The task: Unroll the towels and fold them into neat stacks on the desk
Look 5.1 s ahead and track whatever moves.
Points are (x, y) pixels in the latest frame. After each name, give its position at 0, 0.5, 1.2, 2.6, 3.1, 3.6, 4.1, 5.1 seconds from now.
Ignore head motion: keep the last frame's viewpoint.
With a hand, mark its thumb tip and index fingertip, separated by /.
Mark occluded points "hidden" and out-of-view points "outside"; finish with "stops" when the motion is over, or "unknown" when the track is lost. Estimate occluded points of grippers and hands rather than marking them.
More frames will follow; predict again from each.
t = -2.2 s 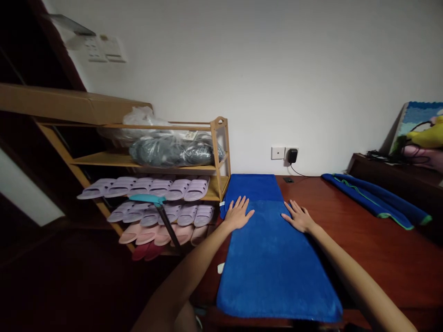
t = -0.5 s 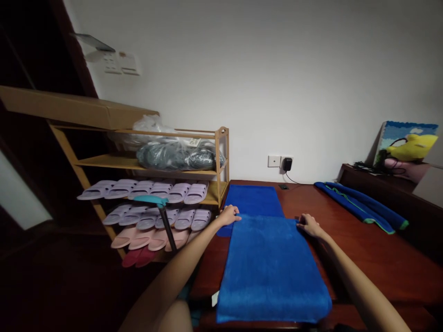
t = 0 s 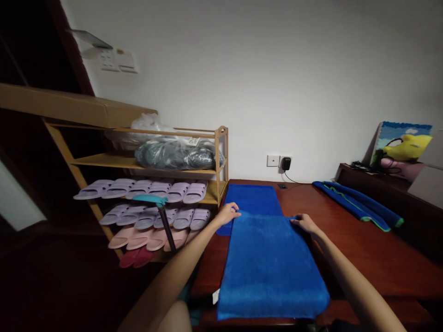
plain blue towel with white tag: (270, 260) (270, 256) (266, 263) (258, 206) (257, 204) (253, 216) (254, 217) (251, 198)
left hand: (243, 215)/(238, 212) (242, 208)/(239, 211) (235, 218)/(230, 220) (225, 167)/(221, 171) (228, 163)/(223, 166) (232, 179)/(229, 181) (240, 194)/(235, 187) (248, 230)/(250, 216)
right hand: (291, 220)/(292, 220) (297, 214)/(297, 216) (289, 222)/(289, 226) (301, 170)/(300, 172) (294, 165)/(294, 169) (276, 182)/(281, 186) (266, 199)/(269, 191) (262, 225)/(263, 211)

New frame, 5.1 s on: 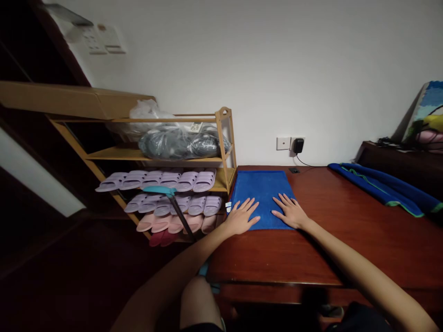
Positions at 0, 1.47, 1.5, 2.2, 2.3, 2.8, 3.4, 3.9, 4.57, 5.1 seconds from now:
blue towel with green trim: (374, 189) (374, 189) (374, 189) (374, 184) (375, 184) (347, 196) (334, 238) (320, 256) (286, 244) (283, 246)
left hand: (259, 217)/(260, 203) (256, 201)/(257, 189) stops
right hand: (274, 213)/(274, 198) (324, 192)/(325, 188) (332, 193)/(333, 190) (369, 200)/(376, 205) (364, 201)/(371, 207) (327, 226)/(336, 229) (303, 327)/(287, 276) (342, 239)/(333, 223) (337, 254)/(327, 244) (337, 262)/(335, 254)

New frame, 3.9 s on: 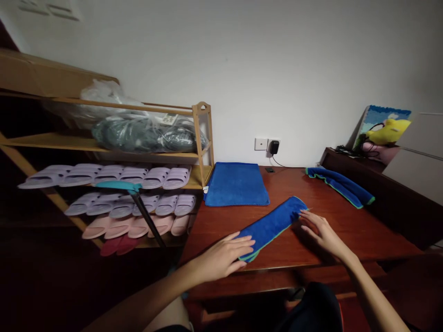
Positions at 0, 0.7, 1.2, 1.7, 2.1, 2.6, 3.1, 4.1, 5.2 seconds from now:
blue towel with green trim: (270, 227) (250, 230) (251, 235) (255, 237) (258, 234) (259, 238) (264, 236) (278, 237) (280, 241)
left hand: (247, 266)/(259, 253) (196, 245)/(208, 243) (201, 242)/(212, 237) (205, 248)/(215, 241) (201, 242)/(214, 240) (198, 241)/(218, 233) (207, 232)/(214, 238) (227, 256)/(237, 251) (222, 251)/(233, 248)
right hand: (303, 228)/(297, 216) (299, 241)/(292, 234) (299, 249)/(298, 242) (310, 250)/(309, 246) (313, 246)/(311, 240) (311, 253)/(303, 240) (312, 234)/(309, 229) (330, 240)/(322, 231) (336, 252)/(326, 242)

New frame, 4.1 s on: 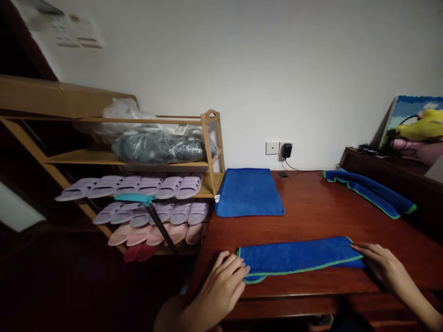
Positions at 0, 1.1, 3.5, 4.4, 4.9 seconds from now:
blue towel with green trim: (299, 256) (301, 261) (290, 248) (292, 253) (293, 246)
right hand: (361, 257)/(350, 246) (371, 274)/(356, 260) (269, 198)/(273, 200) (268, 206)/(272, 213) (289, 206)/(294, 210)

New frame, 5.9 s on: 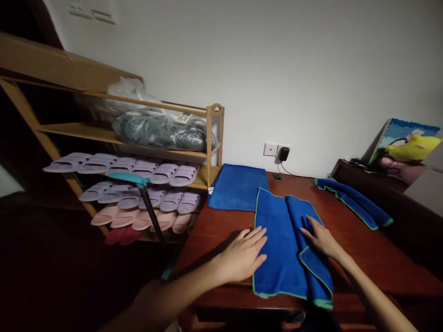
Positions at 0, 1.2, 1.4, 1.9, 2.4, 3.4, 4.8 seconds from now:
blue towel with green trim: (289, 242) (305, 247) (302, 251) (296, 252) (290, 250) (286, 261) (273, 251)
left hand: (269, 258)/(271, 238) (278, 270)/(279, 241) (267, 276)/(272, 245) (246, 288)/(256, 257) (245, 214)/(247, 203) (222, 224)/(222, 218) (210, 188)/(204, 191)
right hand: (303, 226)/(305, 216) (353, 260)/(349, 242) (354, 261)/(350, 243) (350, 237)/(352, 235) (332, 217)/(336, 210) (344, 224)/(344, 223) (338, 205)/(341, 207)

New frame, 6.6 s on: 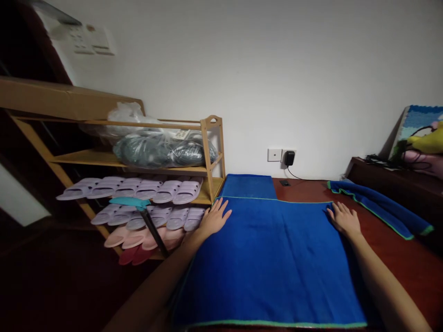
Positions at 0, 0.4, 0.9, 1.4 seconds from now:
right hand: (327, 211)/(330, 205) (362, 253)/(359, 237) (379, 303)/(371, 278) unknown

